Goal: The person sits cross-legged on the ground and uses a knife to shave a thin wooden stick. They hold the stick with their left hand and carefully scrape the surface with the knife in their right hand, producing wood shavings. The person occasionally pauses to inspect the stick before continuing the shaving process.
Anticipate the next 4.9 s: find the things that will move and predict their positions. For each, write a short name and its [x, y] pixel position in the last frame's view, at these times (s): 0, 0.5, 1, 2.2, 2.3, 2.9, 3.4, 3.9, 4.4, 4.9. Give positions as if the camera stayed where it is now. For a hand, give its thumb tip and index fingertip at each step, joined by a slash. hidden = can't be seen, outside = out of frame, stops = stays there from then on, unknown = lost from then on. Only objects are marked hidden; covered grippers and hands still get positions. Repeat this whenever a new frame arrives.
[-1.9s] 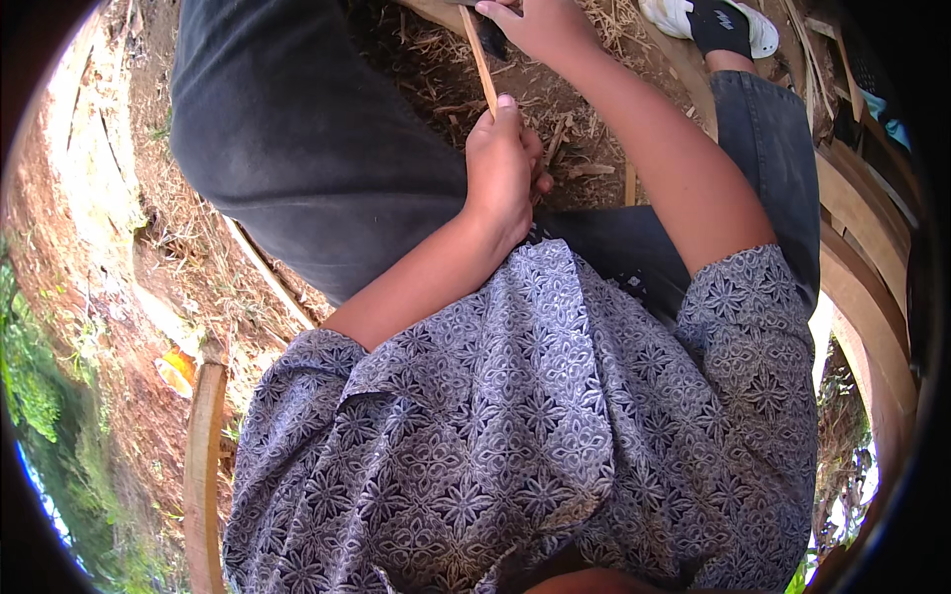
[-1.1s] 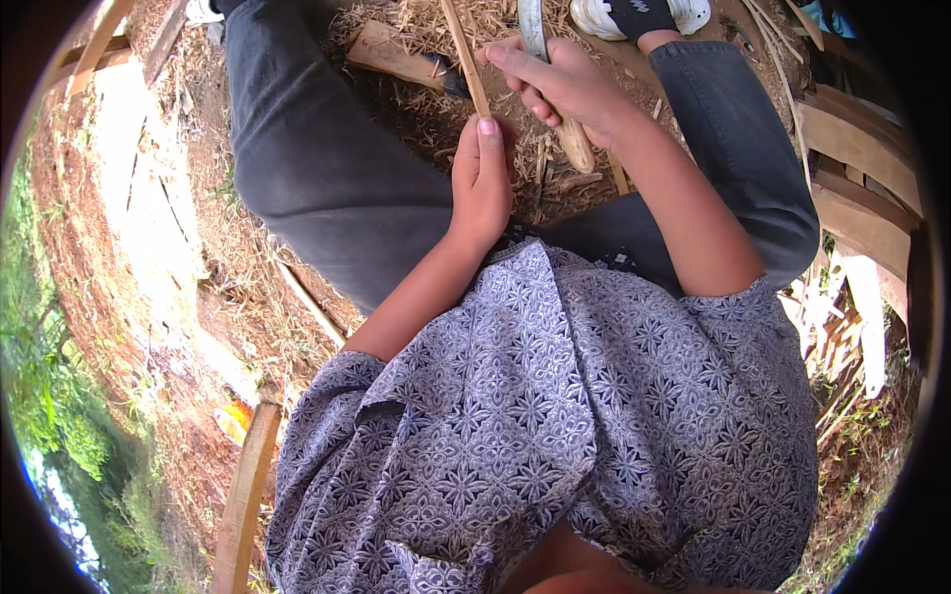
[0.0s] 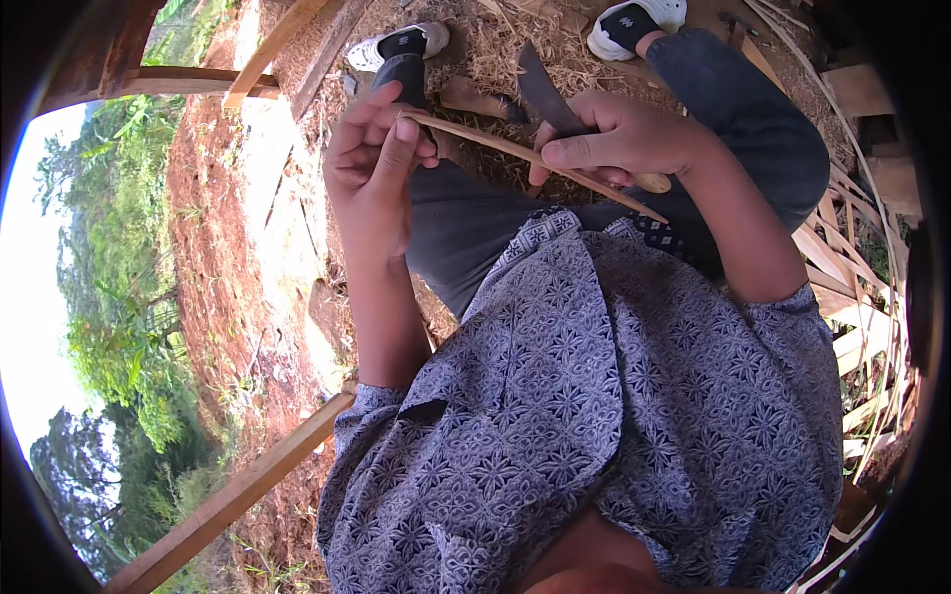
thin wooden stick: [532, 156] [546, 176] [533, 163] [450, 133] [452, 138] [467, 147] [483, 153] [496, 163] stops
knife with wooden handle: [568, 125] [585, 136] [588, 131] [586, 140] [583, 141] [544, 175] [504, 172] [513, 165] [519, 162] [526, 164]
left hand: [397, 119]/[402, 98] [391, 126]/[405, 113] [398, 129]/[414, 110] [416, 150]/[414, 151] [417, 155]/[415, 154] [450, 169]/[444, 167] [481, 179]/[483, 173] [496, 193]/[501, 187] [494, 173]/[502, 180] [496, 177]/[497, 188]
right hand: [543, 158]/[544, 175] [554, 168]/[553, 193] [554, 169]/[555, 170] [576, 134]/[569, 134] [572, 135]/[566, 135] [515, 163]/[520, 167] [494, 166]/[511, 178] [510, 166]/[526, 171] [524, 156]/[534, 162] [524, 166]/[538, 167]

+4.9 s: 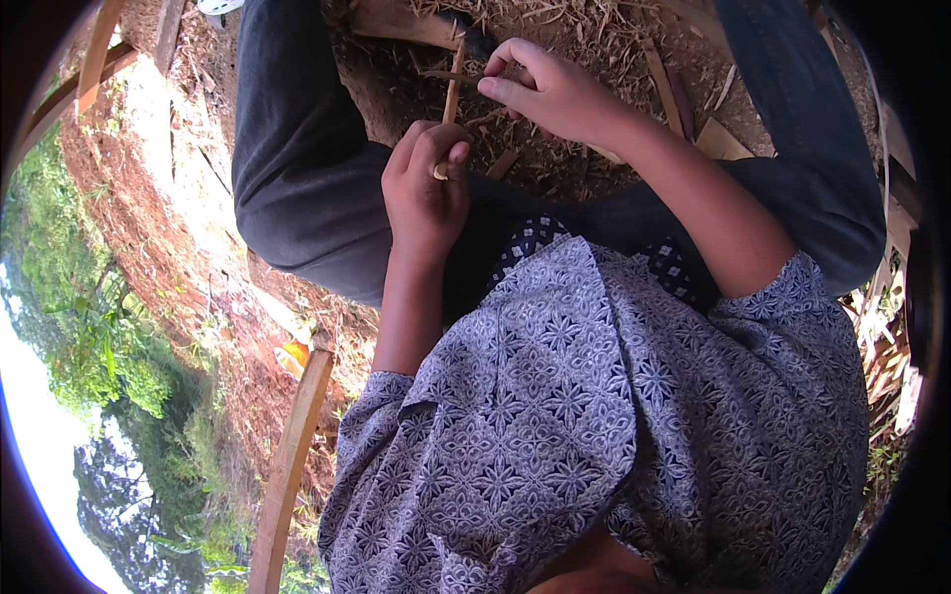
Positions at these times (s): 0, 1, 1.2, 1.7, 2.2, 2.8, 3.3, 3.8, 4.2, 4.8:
thin wooden stick: [452, 101] [458, 101] [458, 104] [462, 102] [460, 108] [465, 114] [470, 113] [486, 114] [480, 114] [493, 110]
knife with wooden handle: [484, 83] [485, 62] [479, 88] [505, 62] [480, 90] [488, 99] [499, 79] [502, 65] [508, 93] [528, 58]
left hand: [458, 132]/[459, 140] [470, 137]/[467, 146] [468, 138]/[464, 147] [473, 143]/[469, 152] [481, 148]/[471, 156] [485, 153]/[475, 163] [501, 163]/[484, 170] [514, 167]/[499, 170] [506, 158]/[496, 165] [534, 164]/[511, 164]
right hand: [485, 91]/[499, 83] [489, 70]/[508, 71] [478, 90]/[494, 87] [504, 70]/[520, 71] [487, 89]/[501, 84] [486, 104]/[501, 99] [501, 86]/[518, 89] [502, 72]/[517, 73] [508, 97]/[526, 96] [528, 60]/[544, 63]

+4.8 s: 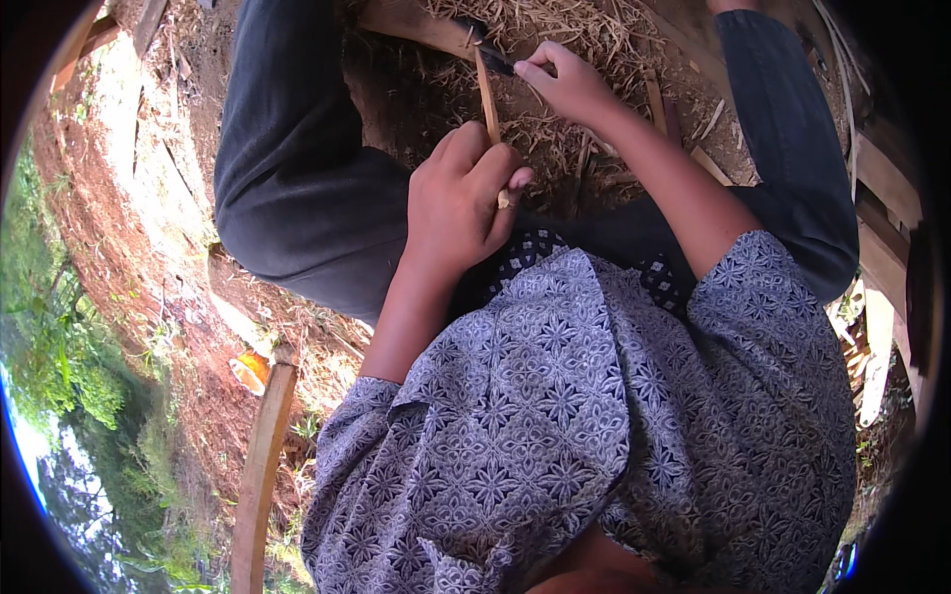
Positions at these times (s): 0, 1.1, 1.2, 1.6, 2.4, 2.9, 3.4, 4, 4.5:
thin wooden stick: [490, 116] [497, 112] stops
knife with wooden handle: [517, 68] [523, 88] [517, 76] [529, 76] [534, 87] [513, 55] [524, 82] [531, 87] [514, 72]
left hand: [527, 173]/[504, 171] [540, 172]/[523, 166] [543, 175]/[527, 167] [539, 169]/[523, 164] [546, 172]/[526, 166] stops
right hand: [518, 70]/[531, 74] [522, 94]/[539, 97] [516, 80]/[532, 81] [529, 80]/[544, 85] [528, 89]/[546, 94] [511, 61]/[527, 62] [525, 87]/[542, 90] [529, 91]/[547, 95] [512, 72]/[529, 69]

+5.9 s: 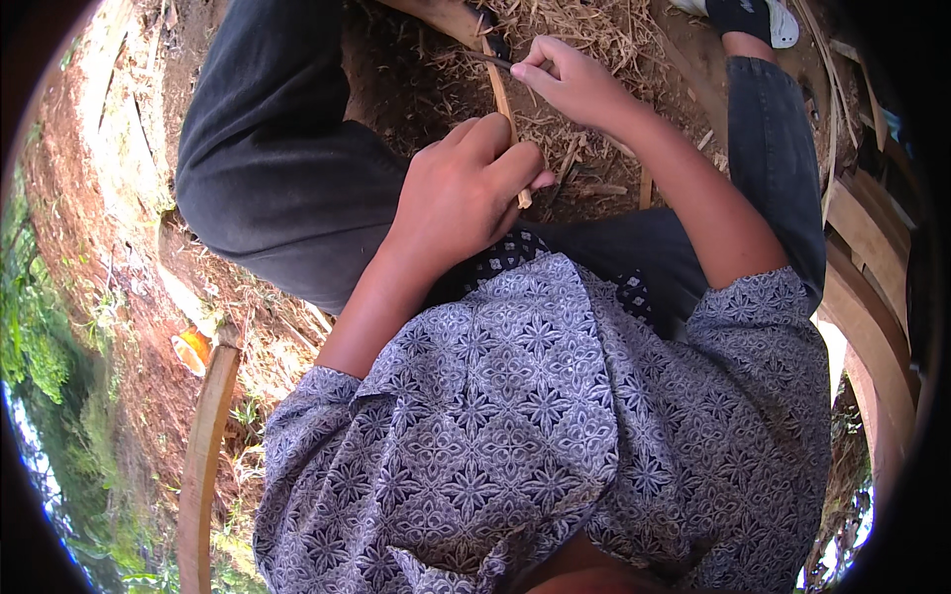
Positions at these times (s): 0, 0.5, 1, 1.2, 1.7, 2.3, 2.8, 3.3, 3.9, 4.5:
thin wooden stick: [502, 104] [494, 106] [488, 102] [488, 101] [481, 100] [476, 94] [480, 88] [494, 97] stops
knife with wooden handle: [516, 68] [526, 73] [499, 57] [512, 50] [506, 70] [488, 58] [492, 38] [503, 51] [511, 65] [527, 74]
left hand: [536, 177]/[520, 169] [524, 161]/[507, 155] [527, 154]/[501, 150] [525, 154]/[504, 147] [519, 149]/[497, 142] [502, 145]/[484, 142] [499, 135]/[484, 132] [510, 141]/[499, 143] [522, 149]/[503, 148] [528, 153]/[518, 150]
right hand: [515, 69]/[532, 70] [525, 77]/[536, 81] [504, 58]/[521, 60] [511, 54]/[523, 59] [505, 74]/[525, 75] [486, 61]/[507, 58] [491, 38]/[509, 40] [500, 53]/[517, 60] [509, 68]/[527, 69] [525, 73]/[538, 81]

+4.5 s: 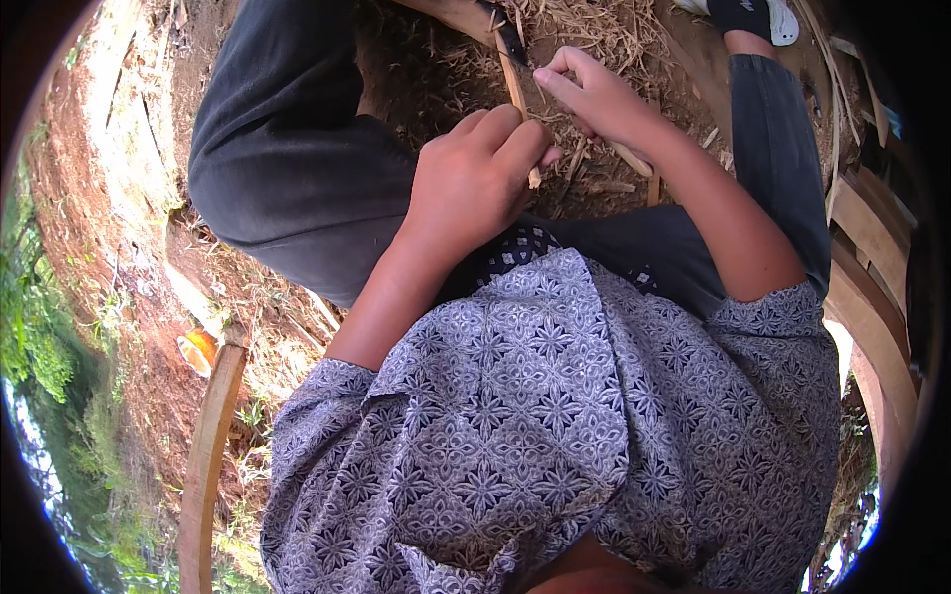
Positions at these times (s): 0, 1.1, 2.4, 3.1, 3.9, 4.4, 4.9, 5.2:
thin wooden stick: [516, 95] [517, 91] [497, 86] [458, 74] [492, 78] stops
knife with wooden handle: [539, 74] [533, 64] [507, 43] [495, 46] [512, 37] [507, 40] [558, 45] [524, 51]
left hand: [542, 151]/[533, 147] [546, 148]/[537, 141] [513, 123]/[509, 122] [446, 82]/[458, 105] [500, 98]/[493, 109] [499, 99]/[499, 112] [491, 121]/[483, 110] [501, 131]/[495, 117]
right hand: [538, 73]/[551, 81] [529, 66]/[543, 74] [505, 47]/[522, 48] [493, 46]/[510, 50] [507, 39]/[526, 45] [506, 40]/[521, 43] [547, 36]/[556, 47] [522, 52]/[539, 58]

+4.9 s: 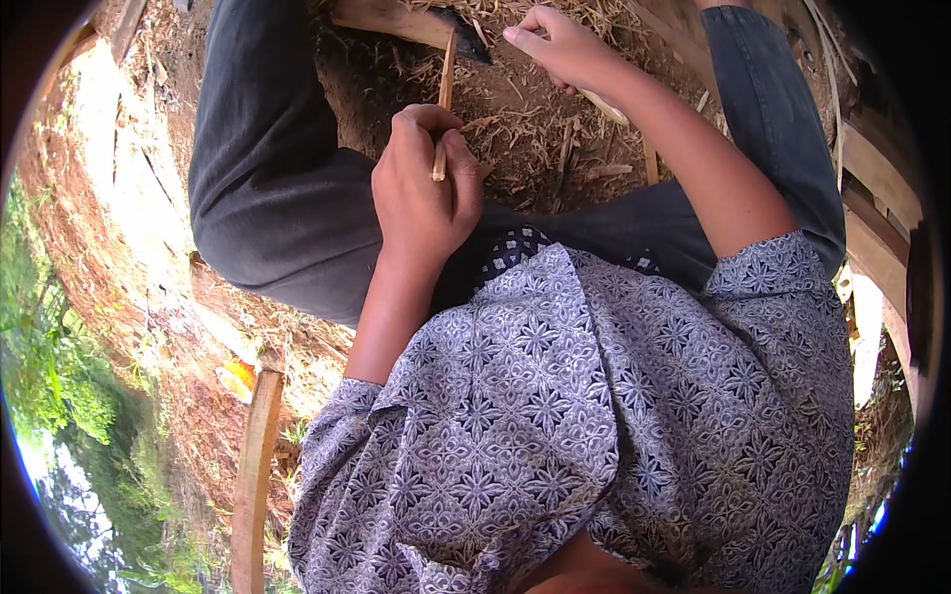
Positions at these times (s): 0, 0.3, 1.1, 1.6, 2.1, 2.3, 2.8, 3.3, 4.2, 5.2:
knife with wooden handle: [520, 39] [488, 52] [488, 55] [493, 34] [476, 50] [468, 40] [468, 51] [471, 39] [462, 39] [496, 34]
left hand: [456, 136]/[445, 127] [468, 143]/[457, 132] [448, 130]/[446, 123] [461, 132]/[456, 126] [460, 133]/[450, 125] [452, 132]/[452, 124] [442, 129]/[438, 124] [426, 125]/[425, 128] [460, 144]/[459, 141] [486, 161]/[475, 149]
right hand: [505, 32]/[519, 41] [485, 54]/[506, 55] [483, 58]/[506, 59] [491, 35]/[510, 40] [475, 51]/[495, 48] [471, 40]/[488, 39] [466, 52]/[488, 51] [472, 39]/[490, 38] [461, 40]/[478, 34] [492, 38]/[512, 36]

